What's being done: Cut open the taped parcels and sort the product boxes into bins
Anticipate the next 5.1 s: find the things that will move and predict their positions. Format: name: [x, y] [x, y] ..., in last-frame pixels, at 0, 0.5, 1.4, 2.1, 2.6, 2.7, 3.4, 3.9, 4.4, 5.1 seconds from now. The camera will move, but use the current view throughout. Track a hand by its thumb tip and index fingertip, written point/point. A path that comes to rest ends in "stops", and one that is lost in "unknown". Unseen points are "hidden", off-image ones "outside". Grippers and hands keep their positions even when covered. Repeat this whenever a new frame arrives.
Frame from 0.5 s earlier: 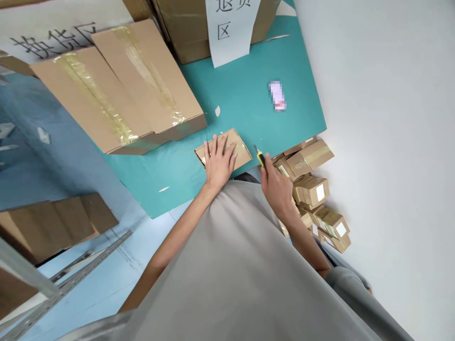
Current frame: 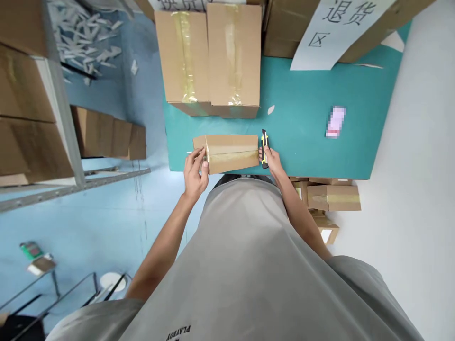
small cardboard parcel: [227, 152] [254, 150] [255, 150] [252, 150] [233, 151] [235, 152] [267, 149] [269, 149] [268, 151] [265, 150]
yellow and black utility knife: [264, 149] [287, 137] [238, 155] [293, 147] [272, 148] [272, 147] [293, 138] [258, 170] [254, 172] [299, 155]
left hand: [207, 164]/[207, 149] [235, 158]/[227, 144] [235, 160]/[231, 143] [233, 156]/[228, 142] [207, 155]/[202, 146] [211, 155]/[205, 144] [247, 144]/[245, 138] [248, 146]/[246, 140] [247, 146]/[246, 140] [250, 145]/[246, 132]
right hand: [263, 141]/[259, 153] [286, 143]/[282, 140] [242, 159]/[240, 151] [303, 149]/[297, 146] [264, 144]/[268, 151] [262, 145]/[266, 151] [288, 145]/[290, 140] [258, 176]/[259, 165] [252, 178]/[255, 167] [297, 160]/[296, 155]

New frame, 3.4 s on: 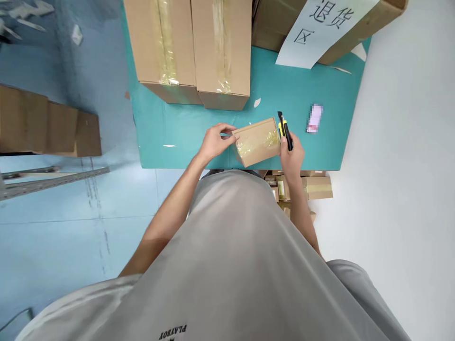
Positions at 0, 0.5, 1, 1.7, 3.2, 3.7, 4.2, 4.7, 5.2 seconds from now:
small cardboard parcel: [257, 142] [259, 142] [257, 144] [254, 143] [258, 139] [258, 141] [258, 139] [264, 140] [278, 133]
yellow and black utility knife: [285, 131] [250, 163] [246, 165] [289, 148] [296, 163] [295, 143] [298, 151] stops
left hand: [238, 137]/[236, 131] [239, 138]/[236, 133] [238, 139]/[236, 133] [242, 137]/[236, 124] [275, 156]/[278, 140] [232, 153]/[225, 136] [234, 146]/[234, 122] [227, 143]/[214, 125] [246, 133]/[244, 136]
right hand: [281, 137]/[281, 133] [251, 169]/[251, 159] [246, 171]/[247, 161] [289, 152]/[286, 147] [295, 167]/[299, 161] [294, 149]/[300, 144] [258, 141]/[272, 125] [267, 140]/[276, 125] [300, 136]/[305, 127]

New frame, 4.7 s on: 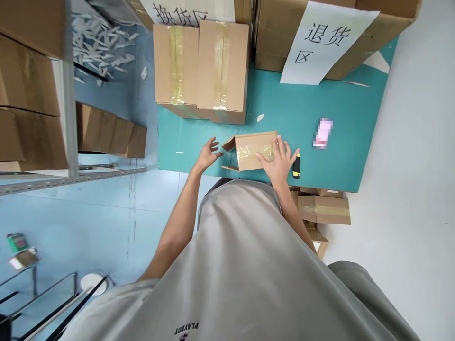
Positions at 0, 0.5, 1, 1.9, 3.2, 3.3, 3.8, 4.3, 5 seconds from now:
small cardboard parcel: [256, 152] [272, 146] [235, 157] [228, 148] [235, 156] [235, 156] [232, 157] [231, 163] [117, 186]
green and pink product box: hidden hidden [223, 159] [223, 159] hidden hidden [236, 162] [242, 161] [223, 146]
clear plastic wrap: hidden hidden hidden [228, 148] [234, 157] [229, 158] [283, 131] [245, 163] [245, 163]
left hand: [224, 153]/[217, 136] [240, 145]/[241, 148] [212, 166]/[213, 152] [206, 151]/[201, 137] [233, 156]/[242, 154] [233, 158]/[243, 152] [226, 164]/[230, 152] [229, 166]/[237, 152] [213, 162]/[216, 137]
right hand: [259, 152]/[270, 138] [293, 150]/[304, 141] [262, 152]/[260, 148] [253, 130]/[249, 130] [246, 161]/[244, 145] [244, 160]/[240, 148] [296, 151]/[299, 147] [260, 157]/[261, 151] [260, 143]/[261, 136]

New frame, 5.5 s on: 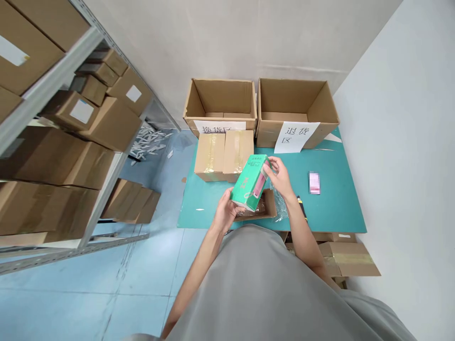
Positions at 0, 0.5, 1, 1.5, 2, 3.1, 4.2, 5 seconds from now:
green and pink product box: [250, 182] [239, 175] [242, 175] [252, 162] [244, 162] [251, 169] [253, 176] [252, 180]
left hand: [232, 190]/[238, 191] [231, 168]/[227, 167] [238, 156]/[235, 152] [247, 185]/[242, 177] [248, 188]/[235, 177] [235, 186]/[236, 182] [247, 193]/[239, 187] [248, 197]/[241, 188]
right hand: [264, 165]/[266, 160] [246, 196]/[250, 176] [248, 187]/[251, 183] [258, 174]/[254, 178] [243, 172]/[252, 153] [253, 165]/[264, 148] [258, 166]/[265, 153] [260, 166]/[263, 159]

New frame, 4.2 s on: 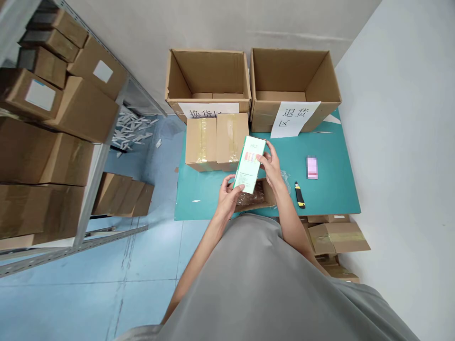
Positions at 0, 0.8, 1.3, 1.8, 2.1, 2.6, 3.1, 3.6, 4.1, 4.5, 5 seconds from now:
green and pink product box: [250, 165] [249, 169] [250, 170] [253, 172] [251, 172] [250, 170] [252, 169] [251, 172] [250, 172] [251, 175] [230, 140]
left hand: [244, 184]/[235, 177] [245, 188]/[237, 179] [245, 188]/[238, 180] [238, 185]/[241, 183] [248, 191]/[240, 181] [245, 190]/[240, 181] [243, 191]/[244, 182] [249, 191]/[235, 180] [238, 181]/[243, 183] [238, 179]/[243, 178] [230, 151]/[222, 144]
right hand: [255, 154]/[262, 139] [258, 154]/[260, 145] [259, 154]/[261, 148] [260, 155]/[260, 149] [256, 156]/[259, 151] [260, 155]/[257, 145] [263, 156]/[258, 145] [257, 158]/[257, 148] [252, 158]/[254, 146] [245, 186]/[256, 159] [229, 150]/[231, 133]

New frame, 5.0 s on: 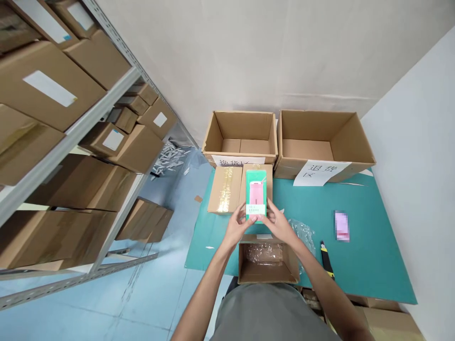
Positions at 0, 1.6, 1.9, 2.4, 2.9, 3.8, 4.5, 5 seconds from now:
small cardboard parcel: [268, 260] [268, 260] [269, 258] [267, 249] [269, 249] [151, 268] [157, 276] [157, 276]
green and pink product box: [256, 194] [235, 145] stops
clear plastic wrap: [304, 240] [304, 240] [305, 242] [282, 238] [269, 264] [136, 285] hidden hidden
right hand: [256, 217]/[259, 194] [297, 206]/[296, 203] [303, 243]/[319, 238] [303, 257]/[299, 245] [279, 263]/[277, 254] unknown

